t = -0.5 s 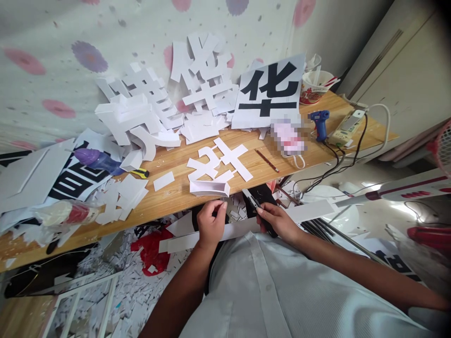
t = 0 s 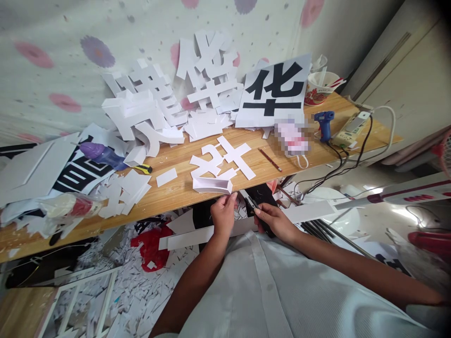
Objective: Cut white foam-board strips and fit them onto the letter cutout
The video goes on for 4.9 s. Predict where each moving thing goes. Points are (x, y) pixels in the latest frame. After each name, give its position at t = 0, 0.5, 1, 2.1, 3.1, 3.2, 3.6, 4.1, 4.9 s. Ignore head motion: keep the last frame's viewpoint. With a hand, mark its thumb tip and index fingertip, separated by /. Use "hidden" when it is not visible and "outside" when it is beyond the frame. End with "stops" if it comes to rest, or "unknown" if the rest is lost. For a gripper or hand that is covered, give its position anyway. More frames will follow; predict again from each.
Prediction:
white foam-board character cutout with raised edging: (221, 166) (221, 166) (221, 166) (221, 170) (222, 170) (222, 170) (224, 174) stops
black utility knife: (255, 207) (257, 205) (249, 175) (233, 212) (249, 181) (248, 182) (250, 191) (240, 211) (252, 200)
left hand: (236, 193)/(238, 200) (233, 197)/(235, 204) (195, 195)/(186, 188) (197, 197)/(194, 192) (193, 195)/(196, 195) (196, 197)/(190, 186) (198, 192)/(179, 176) (195, 182)/(183, 167) (193, 174)/(186, 164)
right hand: (254, 209)/(259, 220) (258, 208)/(261, 217) (249, 186)/(248, 174) (232, 220)/(225, 209) (246, 189)/(248, 177) (245, 190)/(246, 179) (248, 200)/(248, 191) (239, 220)/(237, 215) (249, 208)/(248, 200)

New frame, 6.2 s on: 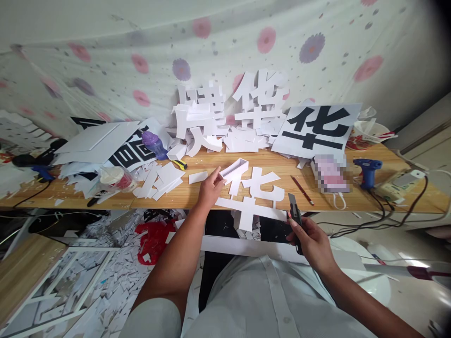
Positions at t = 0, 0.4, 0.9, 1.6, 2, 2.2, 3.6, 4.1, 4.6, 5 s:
black utility knife: (295, 217) (298, 215) (301, 214) (291, 213) (294, 210) (293, 209) (235, 178) stops
left hand: (224, 181)/(220, 169) (223, 181)/(223, 171) (224, 182)/(220, 171) (225, 182)/(223, 183) stops
right hand: (290, 219)/(289, 221) (291, 217)/(290, 219) (295, 216)/(292, 214) (285, 215)/(283, 219) (289, 211)/(285, 211) (289, 212)/(286, 216) (238, 181)/(233, 177) stops

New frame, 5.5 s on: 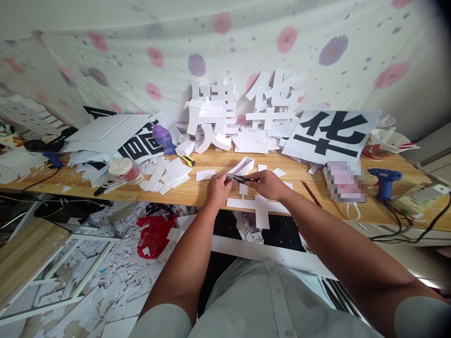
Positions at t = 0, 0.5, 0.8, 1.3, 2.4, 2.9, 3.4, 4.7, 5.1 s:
white foam-board character cutout with raised edging: (259, 191) (260, 190) (260, 190) (260, 190) (258, 186) (260, 178) (264, 179) stops
black utility knife: (244, 179) (247, 181) (247, 183) (255, 197) (293, 199) (303, 185) (276, 204) (272, 201) (273, 201)
left hand: (233, 181)/(230, 184) (234, 181)/(231, 184) (234, 181)/(231, 184) (234, 181)/(231, 184) (233, 193)/(226, 199) (251, 202)/(246, 206) (250, 200)/(249, 176) (251, 196)/(252, 180) (251, 196)/(252, 180)
right hand: (247, 182)/(241, 179) (250, 185)/(246, 180) (250, 188)/(248, 179) (257, 205)/(260, 205) (294, 208)/(296, 210) (299, 185)/(304, 188) (277, 206)/(278, 214) (271, 201)/(276, 213) (271, 201)/(277, 213)

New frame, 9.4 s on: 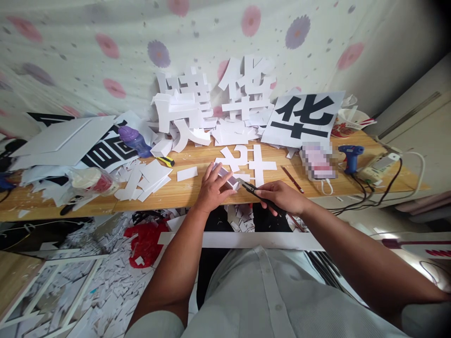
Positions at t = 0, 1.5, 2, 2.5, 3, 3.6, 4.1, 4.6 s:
right hand: (254, 193)/(262, 202) (253, 196)/(262, 208) (252, 197)/(260, 208) (251, 198)/(257, 209) (252, 195)/(260, 207) (247, 196)/(255, 206) (246, 195)/(253, 206) (246, 197)/(251, 208)

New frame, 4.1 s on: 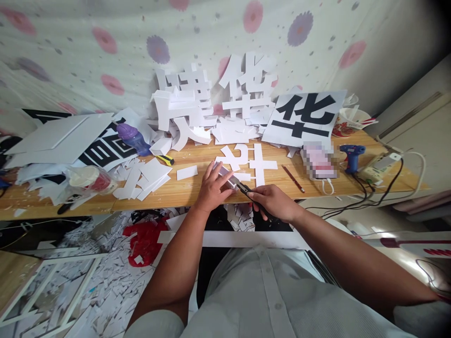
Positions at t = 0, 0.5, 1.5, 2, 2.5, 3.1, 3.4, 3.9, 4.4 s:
black utility knife: (249, 193) (248, 196) (253, 191) (243, 182) (242, 179) (263, 220) (267, 224) (266, 222) (267, 201)
left hand: (233, 189)/(234, 173) (232, 188)/(233, 172) (234, 190)/(233, 173) (233, 188)/(232, 175) (233, 188)/(233, 173) (235, 193)/(239, 183) (234, 189)/(239, 183) (225, 184)/(227, 174) (237, 191)/(234, 170)
right hand: (247, 194)/(254, 206) (247, 196)/(252, 208) (255, 196)/(257, 202) (235, 192)/(242, 191) (232, 189)/(238, 192) (255, 229)/(260, 231) (260, 234)/(265, 236) (268, 227)/(275, 236) (269, 209)/(263, 193)

